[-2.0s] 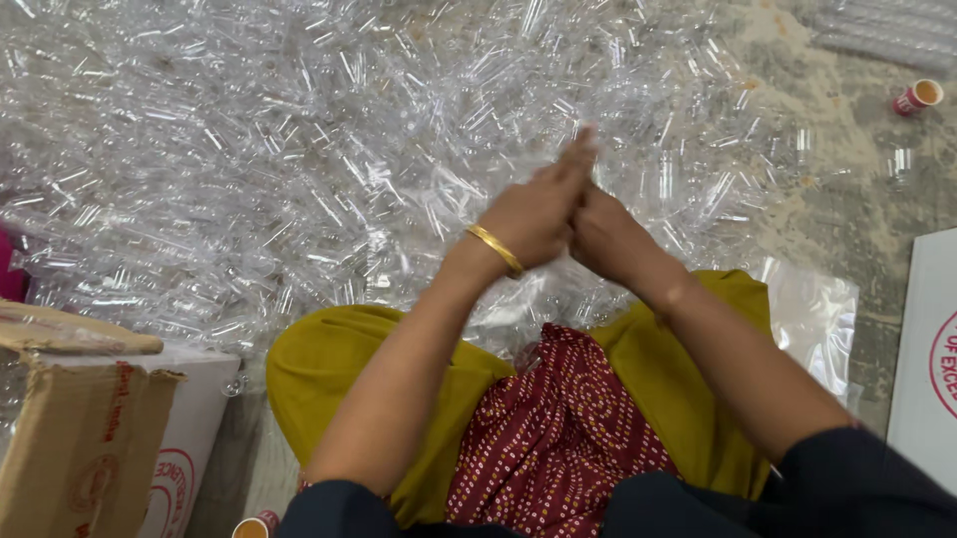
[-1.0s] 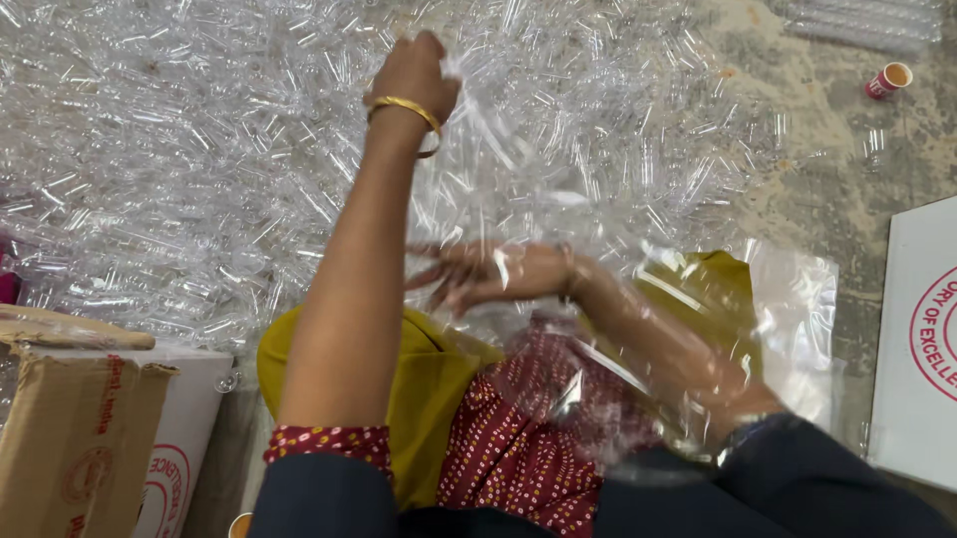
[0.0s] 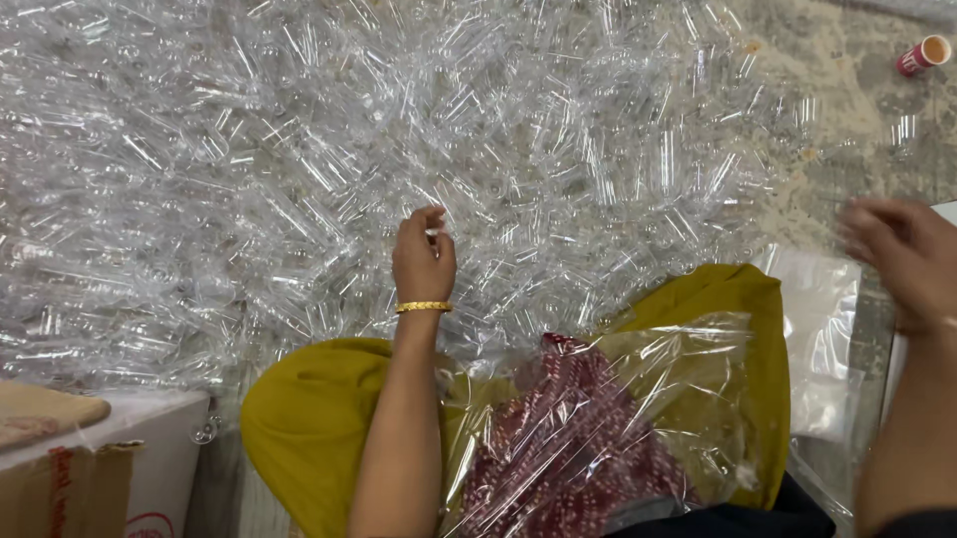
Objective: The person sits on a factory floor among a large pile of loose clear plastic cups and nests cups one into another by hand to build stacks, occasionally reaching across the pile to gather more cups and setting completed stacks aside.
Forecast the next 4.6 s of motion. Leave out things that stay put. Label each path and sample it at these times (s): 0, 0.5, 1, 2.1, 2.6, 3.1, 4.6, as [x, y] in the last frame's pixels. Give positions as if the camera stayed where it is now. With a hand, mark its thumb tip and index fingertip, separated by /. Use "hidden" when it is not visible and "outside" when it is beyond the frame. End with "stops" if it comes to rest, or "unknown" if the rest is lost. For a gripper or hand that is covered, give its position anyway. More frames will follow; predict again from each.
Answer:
clear plastic bag: [591, 426] [561, 452] stops
stack of clear plastic cups: [440, 224] [439, 249] [471, 280] [505, 284] [522, 283] [520, 287] [512, 268]
left hand: [439, 231]/[439, 208] [449, 249]/[443, 245] [452, 260]/[461, 239] [487, 263]/[484, 235] [501, 278]/[508, 240] [526, 293]/[521, 246] [532, 274]/[502, 256]
right hand: [859, 231]/[856, 219] [506, 385]/[505, 383] [547, 288]/[546, 252] [530, 274]/[525, 282] [541, 282]/[539, 288] [531, 280]/[527, 285] [519, 289]/[525, 281]

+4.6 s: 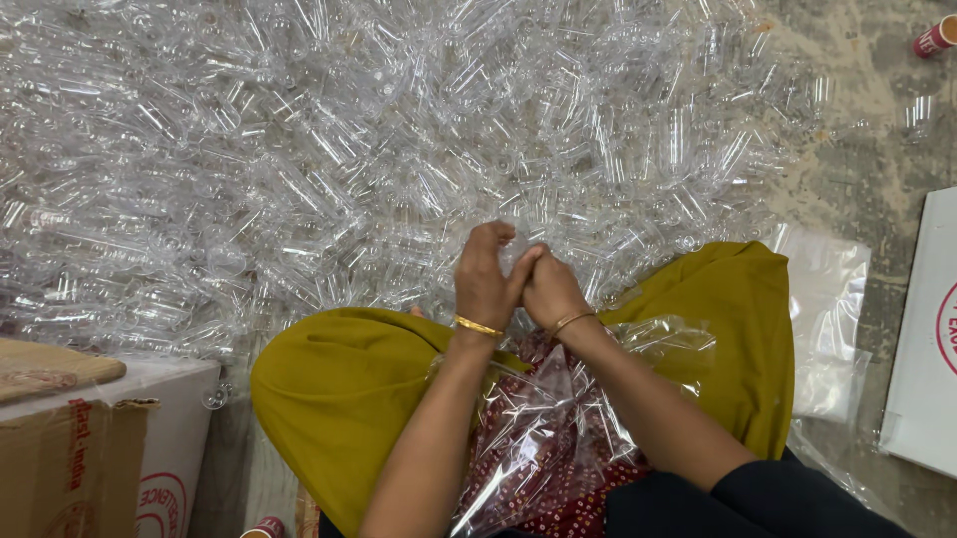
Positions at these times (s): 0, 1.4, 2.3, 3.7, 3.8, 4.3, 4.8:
stack of clear plastic cups: [517, 247] [433, 228] [491, 249] [488, 256] [489, 258] [482, 242] [478, 247]
left hand: [538, 250]/[508, 232] [406, 192]/[422, 186] [491, 234]/[489, 216] [466, 208]/[487, 193] [472, 212]/[491, 195] [457, 198]/[479, 175] [467, 204]/[469, 182]
right hand: [524, 269]/[530, 261] [607, 253]/[601, 247] [524, 204]/[528, 200] [533, 256]/[522, 221] [534, 211]/[550, 169] [529, 201]/[523, 183] [492, 276]/[497, 210]

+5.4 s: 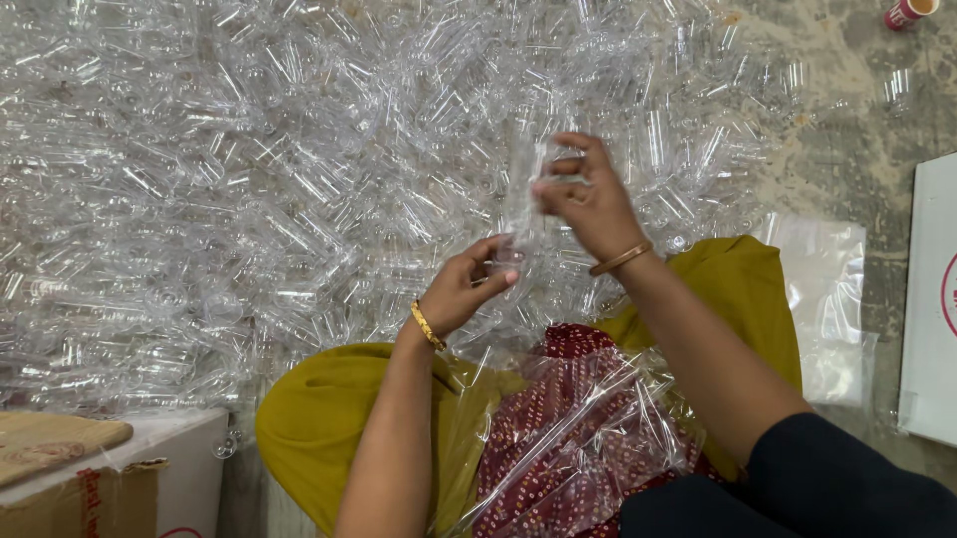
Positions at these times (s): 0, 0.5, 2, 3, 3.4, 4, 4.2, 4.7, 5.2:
stack of clear plastic cups: [528, 209] [500, 219] [429, 206] [438, 184] [479, 164] [468, 158] [470, 153] [470, 164] [471, 179]
left hand: [514, 277]/[512, 240] [505, 264]/[485, 226] [408, 259]/[393, 205] [405, 258]/[394, 205] [454, 264]/[437, 211] [465, 224]/[468, 202] [458, 223]/[466, 194] [460, 223]/[461, 188] [459, 229]/[465, 197]
right hand: [544, 186]/[565, 139] [516, 280]/[509, 273] [520, 178]/[534, 124] [553, 139]/[556, 114] [540, 172]/[534, 137] [477, 286]/[491, 243] [484, 287]/[490, 243] [487, 294]/[495, 248] [496, 296]/[506, 246]

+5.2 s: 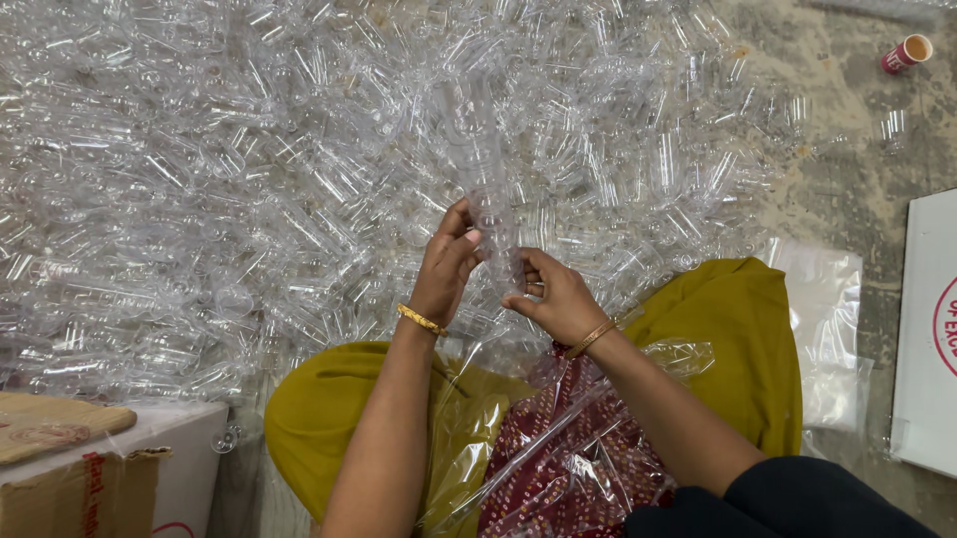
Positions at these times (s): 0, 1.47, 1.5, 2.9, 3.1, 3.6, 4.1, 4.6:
clear plastic bag: [547, 439] [469, 365] [463, 351] [580, 175] [566, 177] [637, 252] [690, 322] [662, 337]
stack of clear plastic cups: [486, 187] [557, 176] [563, 170] [674, 250] [621, 234] [553, 252] [563, 307] [571, 306]
left hand: [473, 235]/[480, 204] [501, 269]/[500, 271] [505, 254]/[504, 254] [670, 191]/[723, 149] [701, 219]/[693, 209] [854, 398]/[844, 391] outside [492, 264]/[484, 231]
right hand: [504, 303]/[515, 255] [564, 289]/[581, 247] [568, 286]/[585, 245] [737, 326]/[747, 271] [716, 321]/[720, 271] [627, 329]/[618, 278] [600, 391]/[608, 352] [892, 384]/[899, 377]

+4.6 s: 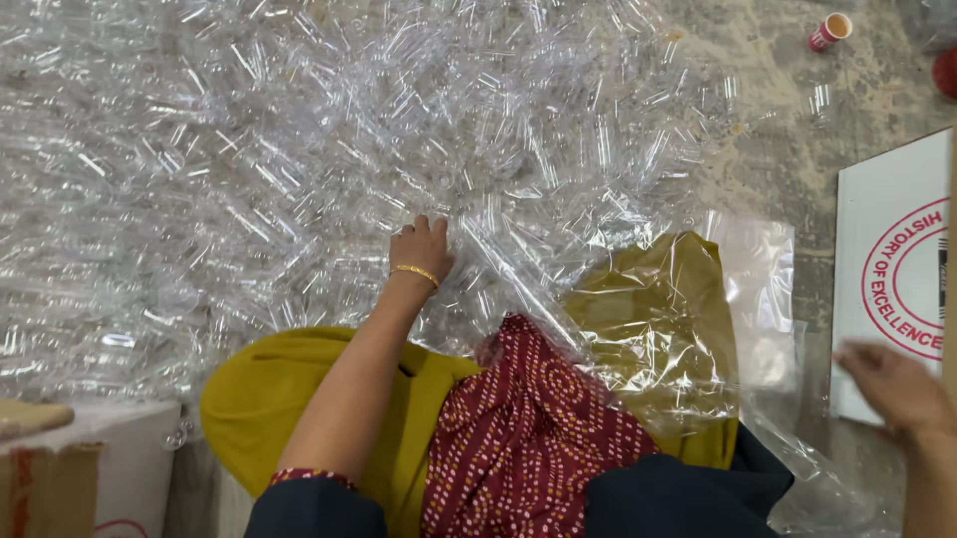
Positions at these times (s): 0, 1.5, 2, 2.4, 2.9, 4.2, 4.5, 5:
stack of clear plastic cups: hidden [438, 206] [459, 220] [451, 233] [456, 241] [471, 178] [470, 171] [477, 169]
left hand: [449, 253]/[440, 221] [445, 198]/[419, 168] [453, 206]/[430, 154] [444, 202]/[451, 194] [451, 218]/[463, 198] [470, 222]/[454, 185] [467, 215]/[446, 177] [469, 220]/[450, 184]
right hand: [831, 347]/[839, 341] [476, 211]/[471, 207] [490, 213]/[493, 215] [510, 156]/[514, 149] [523, 190]/[531, 170] [474, 191]/[504, 137] [555, 132]/[585, 96] [510, 123]/[504, 122]

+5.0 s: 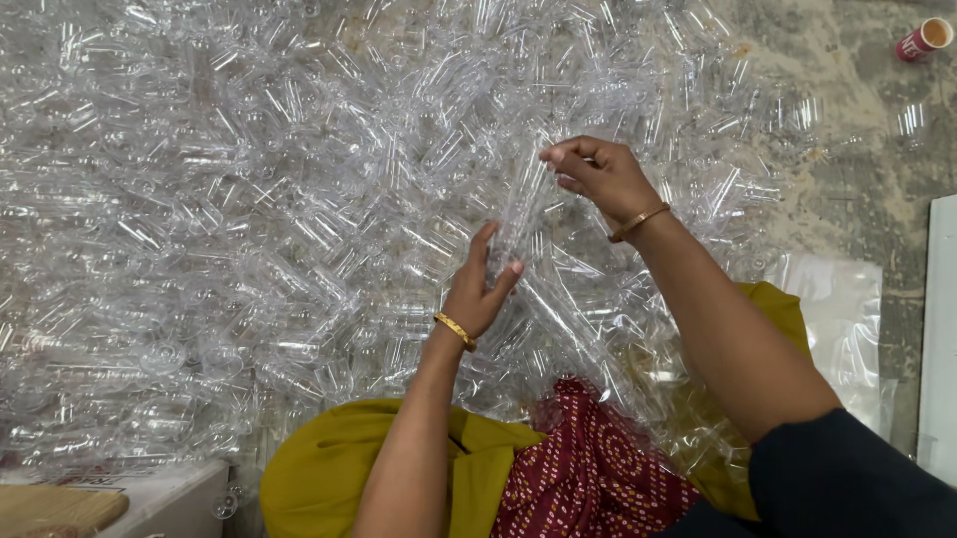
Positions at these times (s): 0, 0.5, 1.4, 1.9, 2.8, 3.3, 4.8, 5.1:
stack of clear plastic cups: [523, 206] [474, 186] [467, 175] [473, 180] [478, 204] [477, 222] [472, 230] [495, 218]
left hand: [517, 265]/[493, 222] [483, 240]/[451, 198] [497, 238]/[457, 180] [494, 246]/[474, 193] [492, 263]/[481, 210] [469, 264]/[460, 214] [447, 252]/[469, 218] [460, 250]/[471, 209]
right hand: [560, 157]/[551, 152] [572, 181]/[610, 117] [518, 316]/[510, 277] [537, 328]/[526, 288] [542, 339]/[532, 297] [530, 352]/[525, 306] [530, 351]/[528, 302] [535, 349]/[533, 292]

